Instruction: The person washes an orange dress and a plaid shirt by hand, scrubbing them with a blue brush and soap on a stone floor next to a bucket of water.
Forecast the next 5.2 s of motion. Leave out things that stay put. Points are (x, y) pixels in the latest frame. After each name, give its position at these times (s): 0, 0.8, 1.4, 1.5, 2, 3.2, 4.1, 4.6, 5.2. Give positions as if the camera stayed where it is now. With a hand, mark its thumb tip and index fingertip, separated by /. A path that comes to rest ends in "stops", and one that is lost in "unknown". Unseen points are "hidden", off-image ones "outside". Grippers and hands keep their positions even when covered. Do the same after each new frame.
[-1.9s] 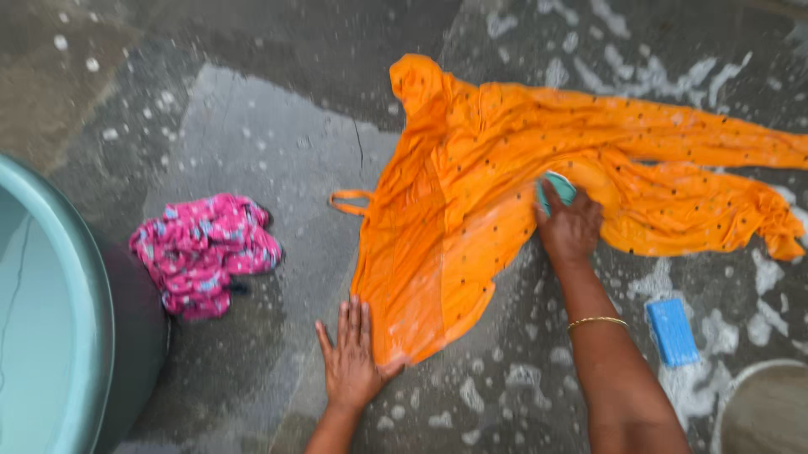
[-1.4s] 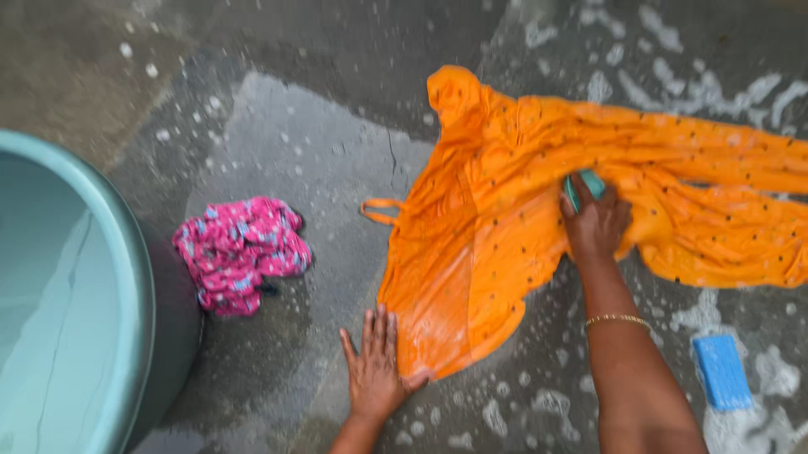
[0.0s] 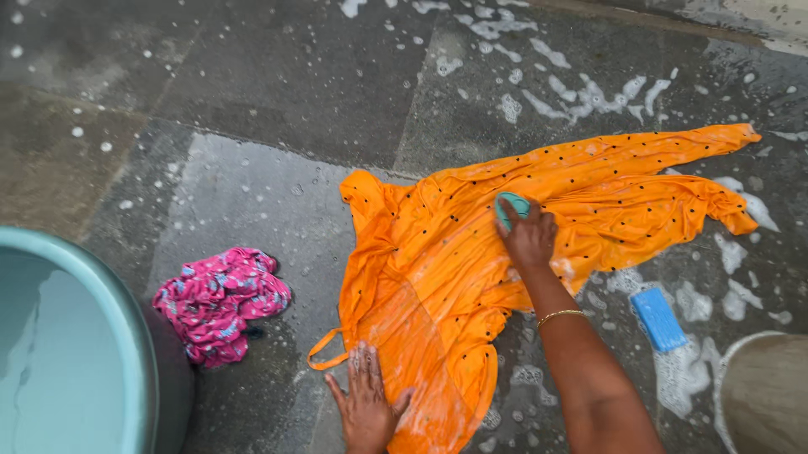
orange polka-dot dress: (492, 246) (502, 243) (481, 253) (488, 253) (479, 246) (505, 270) (494, 260) (457, 264) (436, 283)
teal scrub brush: (511, 211) (402, 318) (510, 224) (540, 213) (517, 192) (347, 370) (612, 200) (420, 283) (393, 326)
left hand: (409, 388)/(369, 346) (413, 391)/(372, 354) (413, 391)/(365, 347) (413, 389)/(365, 348) (417, 356)/(389, 337) (389, 401)/(361, 371) (334, 288)/(325, 279) (405, 332)/(390, 310) (332, 374)/(317, 356)
right hand: (482, 237)/(479, 215) (427, 320)/(412, 305) (491, 255)/(487, 239) (503, 236)/(513, 225) (502, 210)/(508, 188) (368, 348)/(384, 336) (592, 218)/(606, 197) (431, 307)/(431, 287) (420, 324)/(405, 306)

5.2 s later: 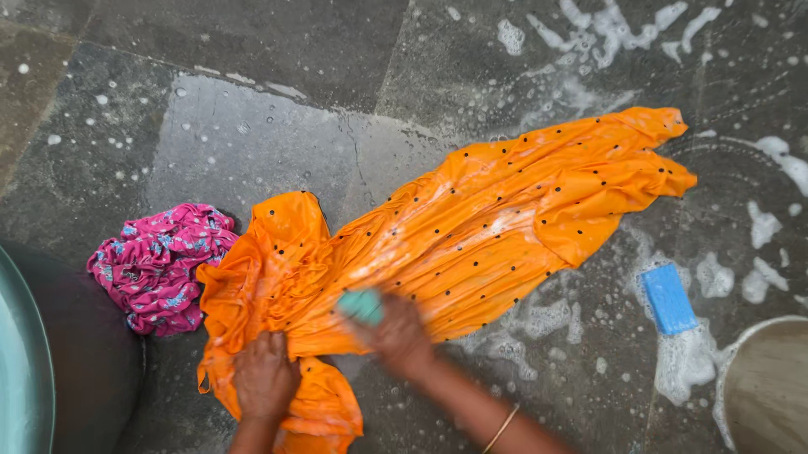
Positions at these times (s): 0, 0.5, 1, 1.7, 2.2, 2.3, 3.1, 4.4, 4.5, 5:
orange polka-dot dress: (410, 259) (386, 265) (358, 276) (354, 289) (350, 292) (349, 297) (349, 288) (325, 333) (326, 337) (322, 128)
teal scrub brush: (361, 308) (384, 280) (337, 298) (509, 154) (491, 153) (417, 188) (428, 186) (638, 208) stops
left hand: (296, 356)/(278, 339) (319, 352)/(321, 335) (333, 337)/(307, 298) (317, 341)/(292, 310) (314, 348)/(287, 317) (315, 350)/(287, 318) (315, 345)/(285, 316) (263, 305)/(229, 279) (259, 318)/(237, 304) outside
right hand: (392, 305)/(375, 287) (403, 294)/(385, 277) (375, 299)/(359, 286) (480, 173)/(480, 150) (468, 171)/(469, 148) (420, 202)/(444, 189) (453, 205)/(441, 187) (413, 304)/(417, 270) (435, 308)/(434, 275) (658, 46)/(657, 16)

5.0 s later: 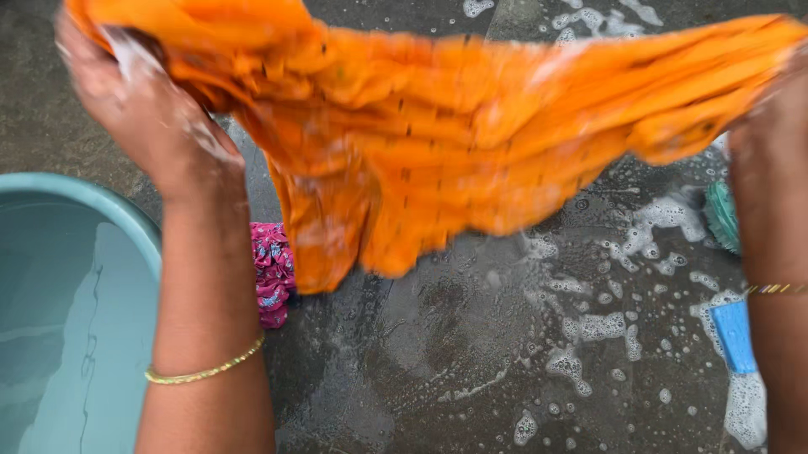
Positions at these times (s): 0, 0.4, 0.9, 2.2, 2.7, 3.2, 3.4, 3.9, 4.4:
orange polka-dot dress: (423, 132) (485, 124) (533, 118) (519, 188) (519, 186) (512, 190) (516, 198) (528, 211) (526, 235)
teal scrub brush: (725, 217) (725, 217) (700, 177) (411, 323) (406, 322) (392, 321) (418, 231) (493, 259) (526, 259)
left hand: (133, 41)/(115, 4) (343, 249)/(357, 243) (439, 268)/(438, 262) (375, 343)/(364, 353) (369, 346)/(359, 356) (366, 347)/(358, 357) (363, 355)/(356, 365) (407, 314)/(392, 279) (406, 359)/(385, 323)

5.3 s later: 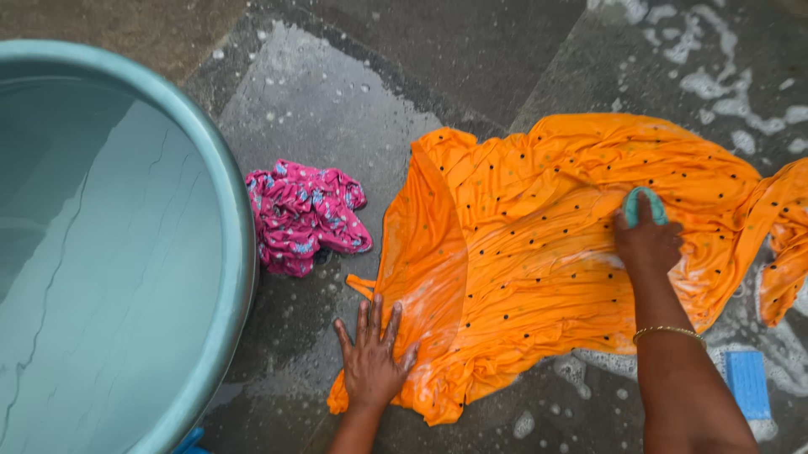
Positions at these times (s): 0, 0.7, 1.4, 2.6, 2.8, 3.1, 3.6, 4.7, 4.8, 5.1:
orange polka-dot dress: (574, 246) (576, 248) (561, 234) (568, 268) (561, 280) (575, 272) (577, 280) (520, 276) (502, 270) (446, 283)
teal scrub brush: (644, 211) (432, 265) (629, 172) (533, 266) (637, 248) (548, 266) (476, 234) (724, 249) (615, 242) (627, 246)
left hand: (413, 341)/(394, 300) (419, 341)/(402, 298) (451, 218)/(447, 202) (438, 330)/(393, 286) (438, 334)/(397, 293) (428, 322)/(402, 324) (404, 311)/(378, 320) (492, 297)/(488, 262) (467, 299)/(459, 275) (380, 335)/(374, 318)
right hand: (603, 208)/(635, 186) (431, 282)/(438, 256) (606, 184)/(634, 154) (520, 286)/(528, 257) (593, 254)/(622, 233) (532, 283)/(544, 254) (476, 255)/(472, 231) (677, 255)/(703, 246) (599, 261)/(610, 251) (599, 260)/(622, 232)

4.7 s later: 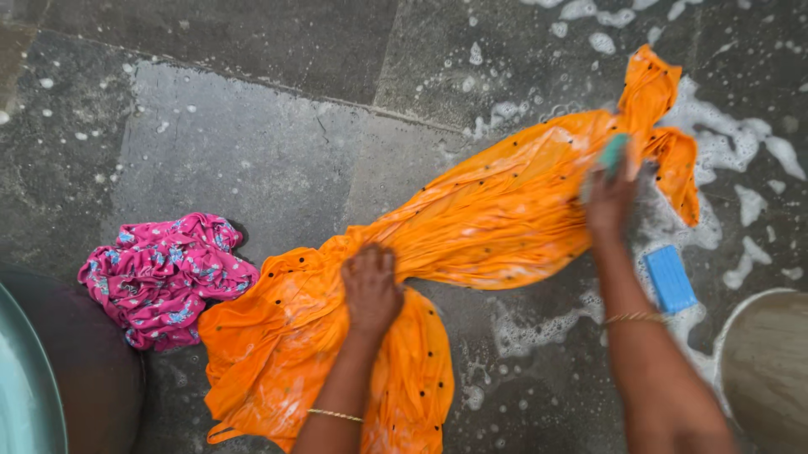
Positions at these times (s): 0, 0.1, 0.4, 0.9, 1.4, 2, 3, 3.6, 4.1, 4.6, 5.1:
orange polka-dot dress: (429, 252) (408, 252) (359, 284) (358, 283) (357, 293) (362, 300) (362, 300) (362, 308) (362, 310) (360, 305) (354, 299)
teal scrub brush: (612, 159) (514, 183) (523, 187) (506, 192) (479, 208) (608, 182) (401, 281) (383, 311) (390, 305) (366, 300) (730, 224)
left hand: (407, 283)/(390, 250) (382, 294)/(366, 274) (304, 364)/(290, 350) (298, 357)/(279, 340) (294, 365)/(274, 345) (283, 370)/(265, 349) (362, 352)/(347, 354) (350, 364)/(338, 360) (347, 365)/(334, 365) (348, 355)/(334, 358) (340, 359)/(318, 323)
right hand: (572, 179)/(594, 161) (503, 209)/(514, 194) (502, 209)/(515, 173) (490, 217)/(504, 183) (467, 232)/(473, 195) (577, 192)/(607, 162) (403, 303)/(394, 268) (394, 332)/(371, 299) (396, 326)/(380, 294) (374, 321)/(358, 292) (566, 247)/(598, 227)

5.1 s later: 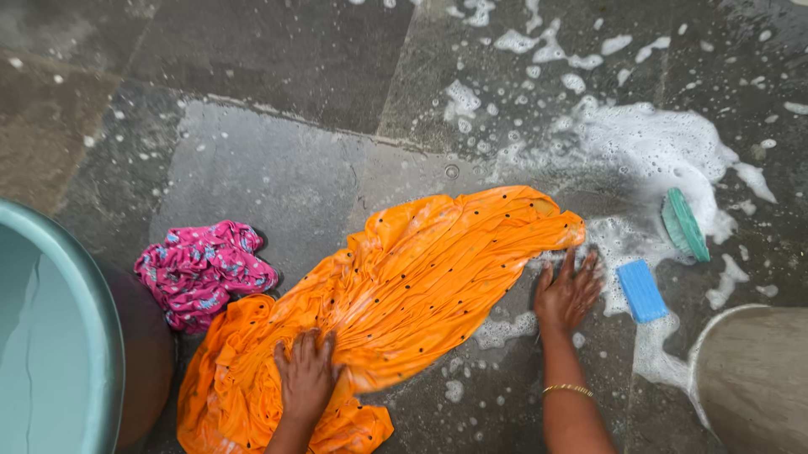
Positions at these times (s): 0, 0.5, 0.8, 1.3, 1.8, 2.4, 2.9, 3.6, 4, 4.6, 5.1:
orange polka-dot dress: (360, 309) (397, 253) (420, 244) (414, 290) (410, 333) (410, 327) (411, 326) (398, 317) (413, 315) (413, 302) (408, 285)
left hand: (346, 362)/(327, 329) (349, 138)/(358, 79) (367, 345)/(366, 298) (406, 175)/(400, 181) (398, 302)/(390, 285) (401, 277)/(385, 272) (416, 288)/(409, 279) (399, 278)/(382, 262) (403, 264)/(383, 242) (429, 341)/(410, 306) (404, 261)/(389, 275)
right hand: (548, 264)/(576, 246) (545, 279)/(576, 260) (546, 274)/(578, 260) (397, 175)/(413, 149) (402, 299)/(405, 268) (407, 278)/(410, 253) (422, 286)/(419, 269) (399, 281)/(416, 247) (403, 262)/(400, 229) (431, 346)/(422, 306) (413, 281)/(422, 260)

